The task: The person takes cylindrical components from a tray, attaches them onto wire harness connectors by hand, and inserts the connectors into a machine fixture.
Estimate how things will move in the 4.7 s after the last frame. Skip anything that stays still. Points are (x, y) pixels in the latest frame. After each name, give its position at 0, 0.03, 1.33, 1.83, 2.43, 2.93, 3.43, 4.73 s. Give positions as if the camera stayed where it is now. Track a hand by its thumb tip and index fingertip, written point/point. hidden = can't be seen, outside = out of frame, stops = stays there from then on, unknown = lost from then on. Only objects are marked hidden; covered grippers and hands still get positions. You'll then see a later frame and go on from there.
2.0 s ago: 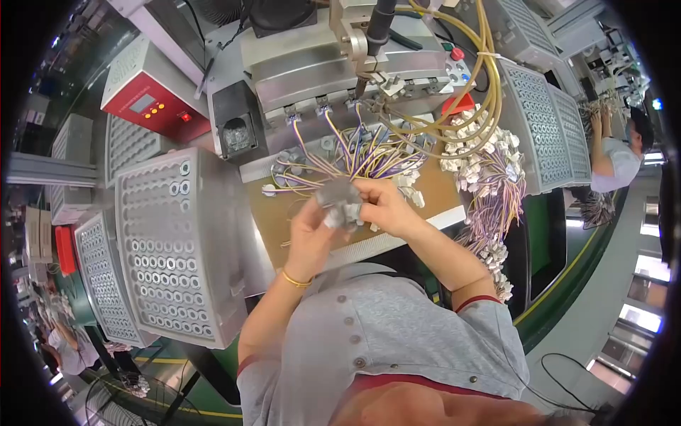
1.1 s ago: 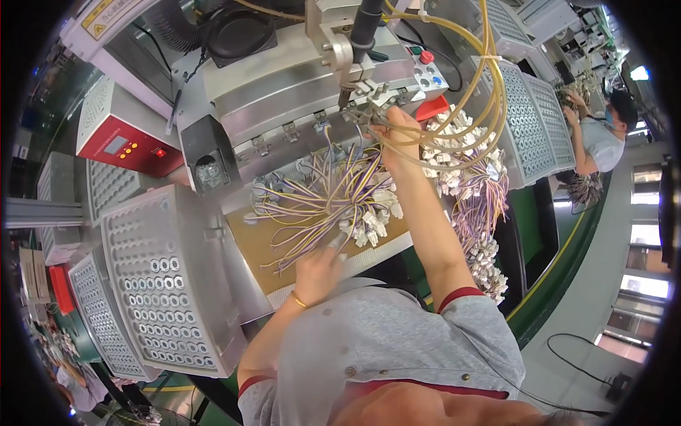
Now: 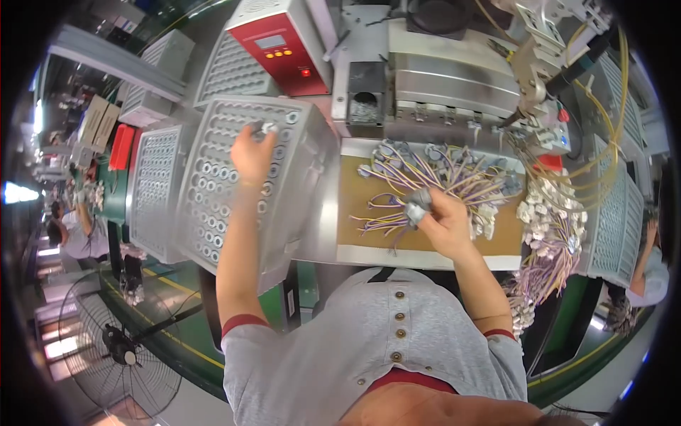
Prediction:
purple and yellow wire harness: (431, 204) (434, 203) (463, 207) (510, 190) (513, 186) (519, 156) stops
purple and yellow wire harness: hidden hidden hidden hidden hidden hidden (391, 193) (407, 191)
silver cylindrical component: hidden hidden (293, 116) (293, 116) (293, 116) (293, 116) (293, 116) (366, 191)
silver cylindrical component: (263, 130) (263, 127) (427, 198) hidden hidden hidden hidden hidden
left hand: (266, 131)/(255, 125) (269, 133)/(261, 125) (418, 199)/(427, 181) (424, 224)/(431, 205) (370, 200)/(368, 198) (356, 198)/(353, 192) (342, 198)/(347, 192) (368, 198)/(366, 173)
right hand: (412, 211)/(408, 207) (413, 208)/(409, 205) (429, 207)/(427, 193) (538, 158)/(535, 158) (545, 147)/(537, 143) (433, 217)/(438, 203) (397, 205)/(396, 190) (393, 194)/(397, 192)

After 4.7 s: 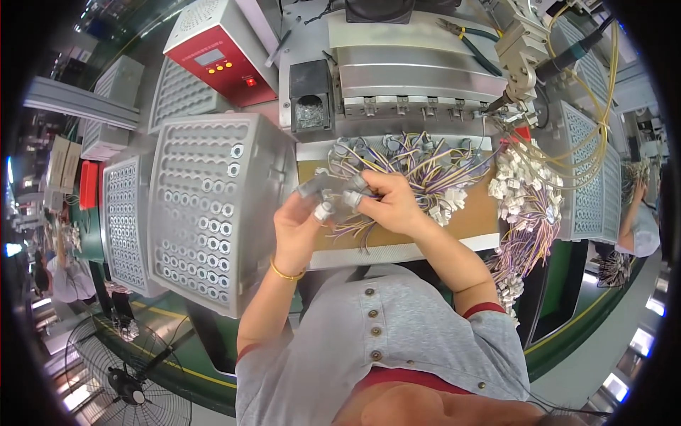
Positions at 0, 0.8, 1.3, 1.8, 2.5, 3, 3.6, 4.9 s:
purple and yellow wire harness: (367, 193) (365, 196) (368, 207) (365, 182) (374, 152) (371, 132) stops
purple and yellow wire harness: hidden hidden hidden hidden hidden hidden (355, 208) (374, 188)
silver cylindrical component: (326, 198) (324, 202) (341, 210) (340, 186) (372, 116) (370, 111) stops
left hand: (328, 206)/(322, 180) (326, 210)/(322, 184) (334, 218)/(331, 195) (329, 196)/(337, 178) (328, 203)/(328, 197) (327, 211)/(328, 199) (305, 219)/(308, 210) (246, 163)/(244, 158)
right hand: (353, 197)/(357, 195) (350, 200)/(355, 198) (356, 209)/(364, 207) (353, 184)/(349, 182) (383, 113)/(374, 117) (386, 144)/(387, 140) (363, 210)/(363, 204) (369, 192)/(366, 188)

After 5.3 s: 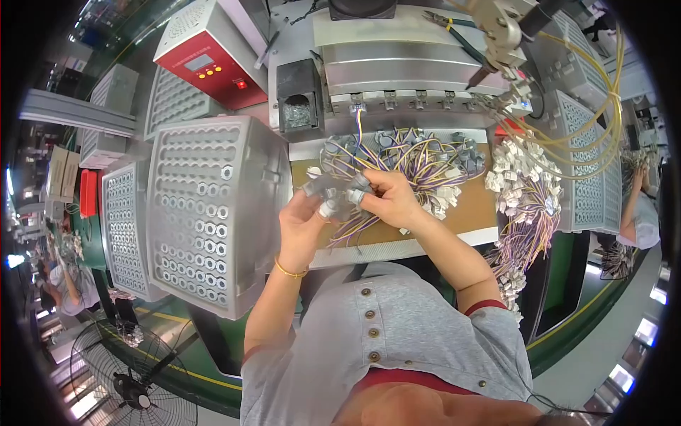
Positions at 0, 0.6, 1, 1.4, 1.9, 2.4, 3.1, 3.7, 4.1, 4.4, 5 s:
purple and yellow wire harness: (370, 192) (370, 195) (414, 170) (401, 152) (391, 128) stops
purple and yellow wire harness: hidden hidden hidden hidden hidden (374, 199) (375, 193) (375, 198) (402, 182) (429, 151) hidden
silver cylindrical component: (332, 196) (343, 196) (421, 147) (396, 118) hidden hidden hidden hidden hidden hidden hidden
silver cylindrical component: (227, 173) (227, 173) (227, 173) (227, 173) (227, 173) (216, 183) (335, 199) (350, 197) (394, 173) (431, 117) hidden
left hand: (332, 206)/(327, 183) (331, 197)/(337, 183) (355, 206)/(350, 193) (342, 216)/(341, 210) (311, 211)/(314, 199) (222, 178)/(208, 177) (334, 208)/(332, 185) (343, 203)/(344, 187) (373, 199)/(373, 180) (369, 210)/(363, 212) (316, 220)/(317, 215)
right hand: (357, 195)/(362, 195) (357, 203)/(354, 197) (398, 149)/(398, 145) (403, 123)/(406, 127) (399, 146)/(409, 151) (370, 201)/(366, 199) (362, 196)/(361, 194) (359, 206)/(365, 205) (400, 168)/(396, 164) (435, 121)/(432, 125) (412, 161)/(414, 152)

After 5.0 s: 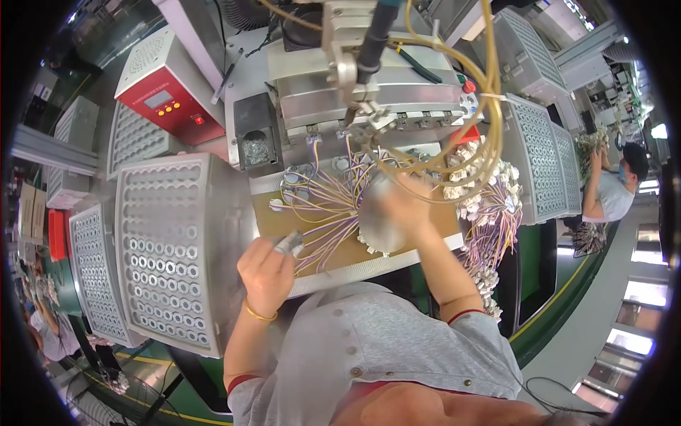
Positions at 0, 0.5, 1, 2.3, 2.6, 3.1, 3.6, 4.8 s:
purple and yellow wire harness: hidden (352, 213) (356, 170) (365, 233) (371, 226) (430, 178) (411, 172) hidden
left hand: (288, 250)/(289, 245) (161, 233)/(151, 227) (135, 245)/(126, 246) (331, 244)/(329, 224) (330, 227)/(333, 210) (345, 236)/(339, 237) (339, 243)/(332, 242) (150, 238)/(142, 239)
right hand: (376, 184)/(377, 175) (344, 224)/(339, 218) (354, 166)/(354, 159) (353, 236)/(353, 235) (352, 232)/(348, 226) (435, 150)/(437, 154) (417, 141)/(421, 149) (352, 223)/(343, 214)

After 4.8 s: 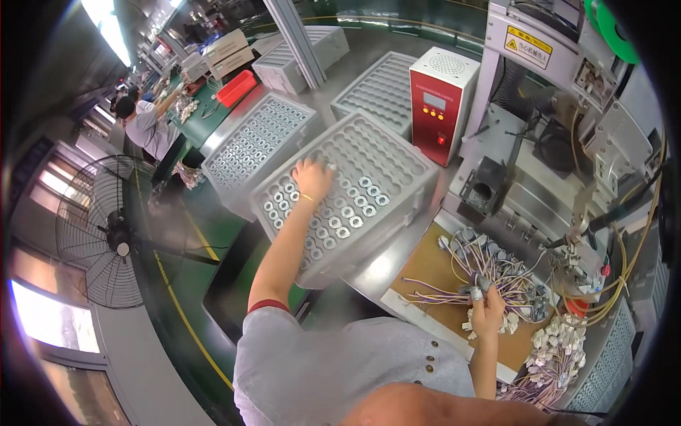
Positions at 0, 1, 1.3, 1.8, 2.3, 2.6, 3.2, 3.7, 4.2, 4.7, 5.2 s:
purple and yellow wire harness: (484, 288) (494, 296) (496, 297) (488, 296) (484, 291) (485, 286) (502, 299) (533, 309) (533, 300) (534, 299) hidden
silver cylindrical component: hidden (464, 285) (469, 290) (462, 277) (459, 270) (460, 271) (478, 287) (555, 297) hidden hidden hidden
left hand: (329, 168)/(322, 163) (459, 288)/(470, 272) (458, 296)/(473, 278) (459, 281)/(466, 274) (458, 272)/(466, 266) (459, 269)/(470, 269) (475, 284)/(484, 276) (458, 295)/(455, 293) (441, 285)/(451, 281) (430, 273)/(436, 267) (431, 274)/(448, 268)
right hand: (476, 292)/(476, 281) (472, 292)/(475, 294) (475, 295)/(481, 297) (492, 300)/(496, 292) (593, 297)/(601, 290) (552, 312)/(557, 304) (481, 298)/(482, 289) (563, 297)/(561, 296) (564, 281)/(565, 278) (566, 278)/(566, 274) (519, 294)/(517, 289)

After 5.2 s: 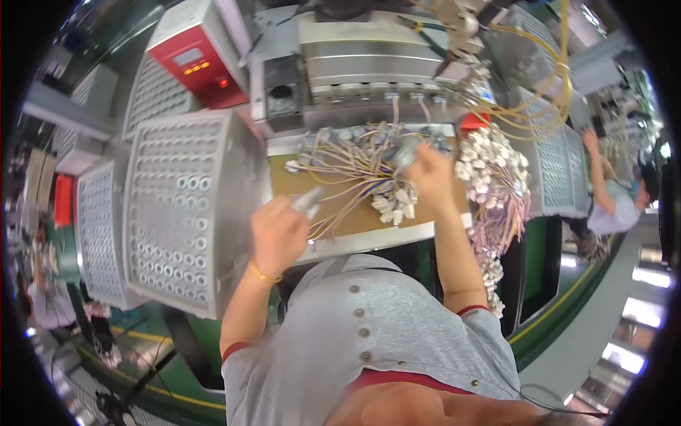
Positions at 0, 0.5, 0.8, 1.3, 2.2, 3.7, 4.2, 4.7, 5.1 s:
purple and yellow wire harness: hidden (367, 188) (357, 185) (366, 187) (388, 181) (449, 152) (441, 147) (411, 155) (427, 148)
silver cylindrical component: hidden hidden (175, 185) (331, 192) (371, 182) hidden hidden hidden hidden
left hand: (303, 211)/(311, 194) (165, 200)/(154, 204) (185, 193)/(179, 181) (330, 201)/(326, 177) (361, 208)/(352, 189) (427, 161)/(437, 145) (359, 194)/(362, 182) (381, 206)/(381, 191) (387, 200)/(390, 180)
right hand: (407, 156)/(403, 153) (360, 195)/(355, 192) (347, 187)/(341, 182) (348, 190)/(355, 191) (367, 190)/(368, 185) (469, 117)/(464, 117) (459, 119)/(452, 120) (415, 140)/(411, 136) (427, 133)/(427, 132)

